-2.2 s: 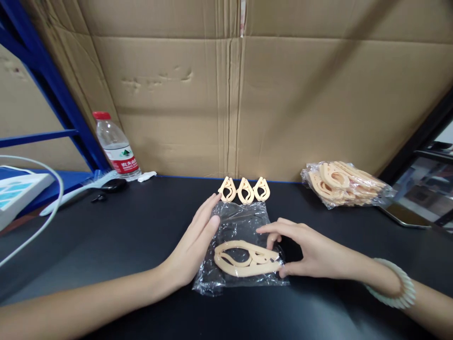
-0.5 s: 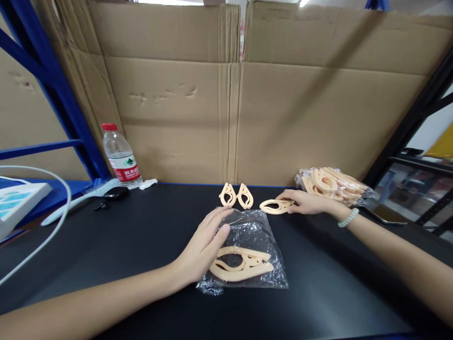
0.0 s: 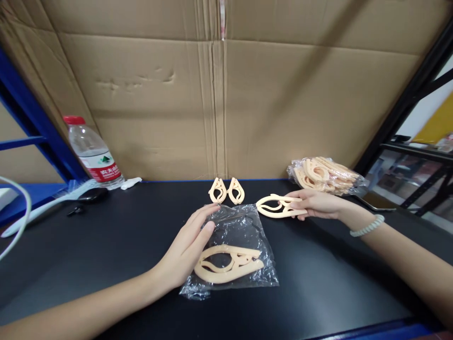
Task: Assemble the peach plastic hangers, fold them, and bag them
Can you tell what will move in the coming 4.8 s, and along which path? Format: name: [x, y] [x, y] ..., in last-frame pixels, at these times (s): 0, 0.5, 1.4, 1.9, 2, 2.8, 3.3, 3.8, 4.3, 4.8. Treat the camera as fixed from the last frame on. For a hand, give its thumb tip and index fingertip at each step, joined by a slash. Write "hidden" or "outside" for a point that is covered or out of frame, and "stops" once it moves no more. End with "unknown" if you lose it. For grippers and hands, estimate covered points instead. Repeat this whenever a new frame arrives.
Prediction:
peach folded hanger: [281, 206] [288, 209] [257, 226] [245, 235] [240, 234] [227, 237] stops
peach folded hanger: [236, 192] [236, 192] [236, 192] [236, 192] [236, 192] [236, 192] [240, 193] [272, 203] [290, 214] [288, 194]
right hand: [287, 208]/[282, 207] [299, 204]/[285, 197] [276, 225]/[259, 215] [274, 238]/[257, 225] [265, 238]/[258, 228] [269, 207]/[262, 211] [248, 188]/[235, 189] [277, 205]/[277, 205] [297, 203]/[286, 203] [294, 193]/[291, 192]

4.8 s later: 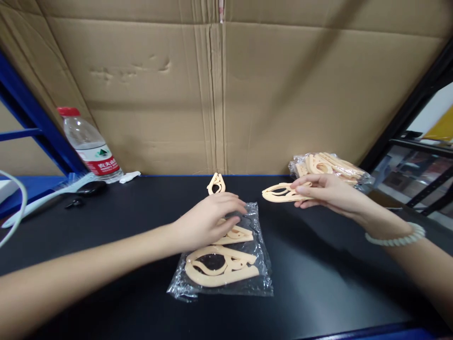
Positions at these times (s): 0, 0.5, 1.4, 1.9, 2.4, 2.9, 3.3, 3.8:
peach folded hanger: [287, 192] [288, 191] [298, 223] [292, 230] [242, 253] [221, 261] [214, 262] [214, 262]
left hand: [240, 219]/[250, 217] [256, 232]/[263, 239] [257, 232]/[255, 235] [250, 229]/[255, 239] [252, 233]/[256, 240] [254, 240]/[256, 248] [238, 222]/[245, 224] [204, 203]/[209, 204]
right hand: [294, 190]/[291, 189] [297, 187]/[292, 179] [306, 213]/[306, 206] [300, 218]/[300, 212] [269, 236]/[259, 232] [255, 266]/[252, 248] [259, 203]/[249, 204] [224, 185]/[210, 187]

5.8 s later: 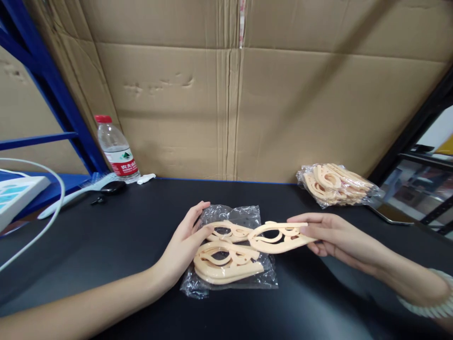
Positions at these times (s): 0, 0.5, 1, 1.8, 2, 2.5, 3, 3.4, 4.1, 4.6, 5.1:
clear plastic bag: [230, 248] [230, 249] [230, 249] [232, 246] [231, 245] [231, 246] [230, 249] [231, 248] [236, 232] [240, 229] [251, 227]
peach folded hanger: [227, 258] [227, 258] [227, 258] [227, 258] [233, 262] [230, 263] [225, 268] [228, 265] [234, 252] [239, 248] [249, 243]
peach folded hanger: [281, 237] [244, 234] [228, 234] [234, 232] [233, 231] [229, 235] [224, 236] [223, 235] [230, 224] [237, 220] [248, 219]
left hand: [214, 223]/[211, 204] [214, 225]/[212, 205] [214, 225]/[213, 204] [228, 266]/[234, 227] [227, 265]/[234, 225] [227, 266]/[232, 226] [214, 227]/[211, 201] [208, 215]/[208, 216] [212, 208]/[214, 205] [218, 214]/[224, 206] [232, 208]/[233, 206]
right hand: [298, 229]/[287, 224] [269, 239]/[260, 229] [256, 242]/[256, 235] [251, 228]/[248, 225] [254, 227]/[250, 219] [246, 229]/[238, 229] [245, 231]/[243, 220] [244, 232]/[245, 220] [252, 222]/[251, 208] [258, 220]/[254, 207] [267, 217]/[262, 202]

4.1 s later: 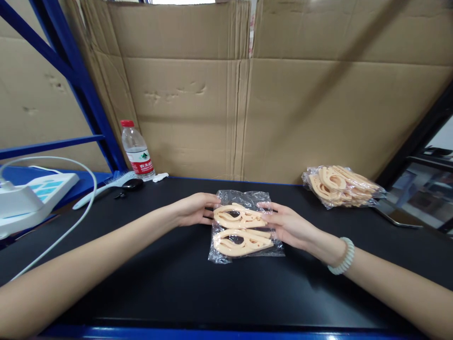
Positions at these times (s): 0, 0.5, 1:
clear plastic bag: [244, 226] [248, 223] [258, 222]
peach folded hanger: [243, 243] [248, 240] [258, 237]
peach folded hanger: [240, 216] [245, 214] [254, 212]
left hand: [223, 203]/[224, 201] [228, 208]/[233, 202] [241, 204]/[241, 202]
right hand: [259, 216]/[258, 205] [264, 215]/[261, 204] [273, 213]/[269, 200]

